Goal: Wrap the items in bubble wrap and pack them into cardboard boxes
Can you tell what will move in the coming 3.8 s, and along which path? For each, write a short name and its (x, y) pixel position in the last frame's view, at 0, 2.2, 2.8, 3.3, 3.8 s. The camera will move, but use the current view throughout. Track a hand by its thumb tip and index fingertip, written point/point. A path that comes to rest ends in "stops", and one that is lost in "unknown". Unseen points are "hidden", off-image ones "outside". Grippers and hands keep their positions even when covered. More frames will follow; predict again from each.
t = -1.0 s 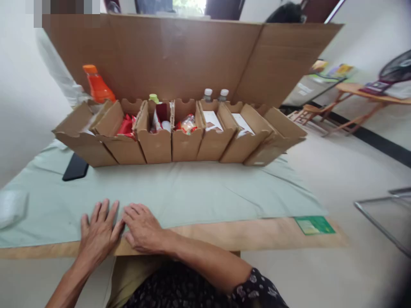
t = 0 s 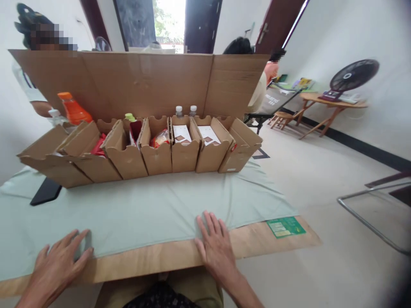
left hand: (91, 238)/(95, 227) (171, 210)/(175, 196) (168, 207)/(172, 205) (160, 203)/(164, 194) (160, 200)/(159, 189)

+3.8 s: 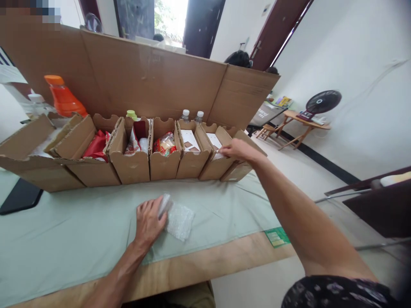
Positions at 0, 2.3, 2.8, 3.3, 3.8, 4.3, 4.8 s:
bunch of bubble wrap pieces: (177, 218) (178, 223) (176, 219) (140, 228) (146, 220) (134, 246) (137, 223)
left hand: (163, 211)/(162, 199) (163, 215)/(167, 208) (165, 223)/(170, 214) (128, 224)/(134, 195) (132, 215)/(130, 189) (115, 243)/(127, 222) (121, 220)/(115, 193)

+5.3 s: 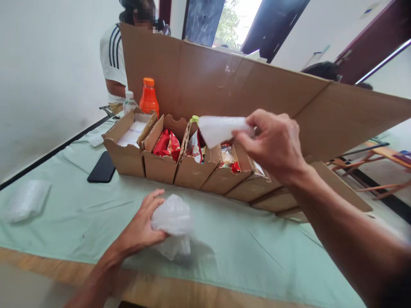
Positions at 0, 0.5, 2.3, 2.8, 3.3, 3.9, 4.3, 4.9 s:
bunch of bubble wrap pieces: (172, 224) (162, 227) (145, 218) (119, 224) (131, 232) (132, 246) (128, 247) (190, 234)
bubble wrap sheet: (132, 133) (132, 133) hidden (192, 213) (203, 226) (208, 229) (197, 231) (219, 235)
left hand: (165, 232)/(169, 209) (149, 225)/(146, 193) (136, 227)/(135, 204) (120, 233)/(121, 213) (132, 246)/(129, 222) (127, 262)/(127, 232) (129, 267)/(126, 235) (190, 244)/(178, 219)
right hand: (231, 133)/(233, 133) (183, 146)/(177, 150) unknown

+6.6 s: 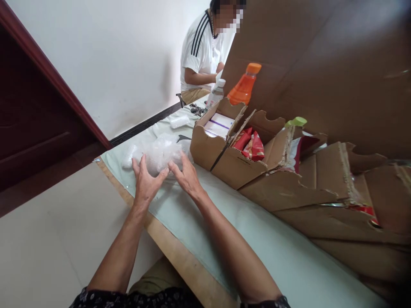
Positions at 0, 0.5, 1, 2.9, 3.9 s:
bunch of bubble wrap pieces: (161, 154) (161, 151) (164, 146) (160, 146) (160, 146)
left hand: (168, 168)/(145, 154) (153, 168)/(138, 155) (162, 168)/(152, 156) unknown
right hand: (169, 162)/(174, 149) (183, 167)/(190, 154) (175, 156)/(180, 141) outside outside

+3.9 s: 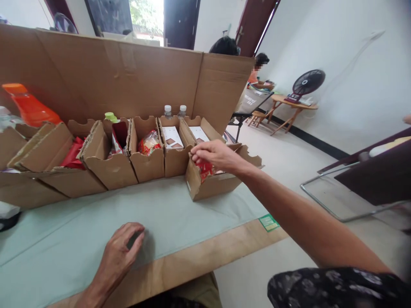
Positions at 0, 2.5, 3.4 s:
cardboard box with red packet: (220, 173) (195, 177) (195, 177)
bubble wrap sheet: hidden outside (146, 225)
left hand: (143, 233)/(145, 233) outside (140, 240)/(139, 212)
right hand: (202, 154)/(197, 158) (164, 261)/(163, 242) (162, 215)/(161, 212)

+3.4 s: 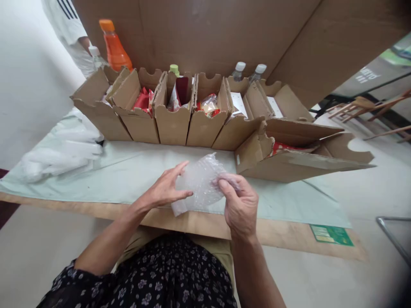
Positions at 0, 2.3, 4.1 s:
bubble wrap sheet: (199, 183) (139, 189) hidden
bubble wrap sheet: hidden (40, 107) (71, 107)
left hand: (189, 193)/(190, 171) (134, 193)/(133, 170) (54, 102)/(68, 108)
right hand: (221, 179)/(220, 176) (146, 195)/(149, 188) (164, 180)/(162, 180)

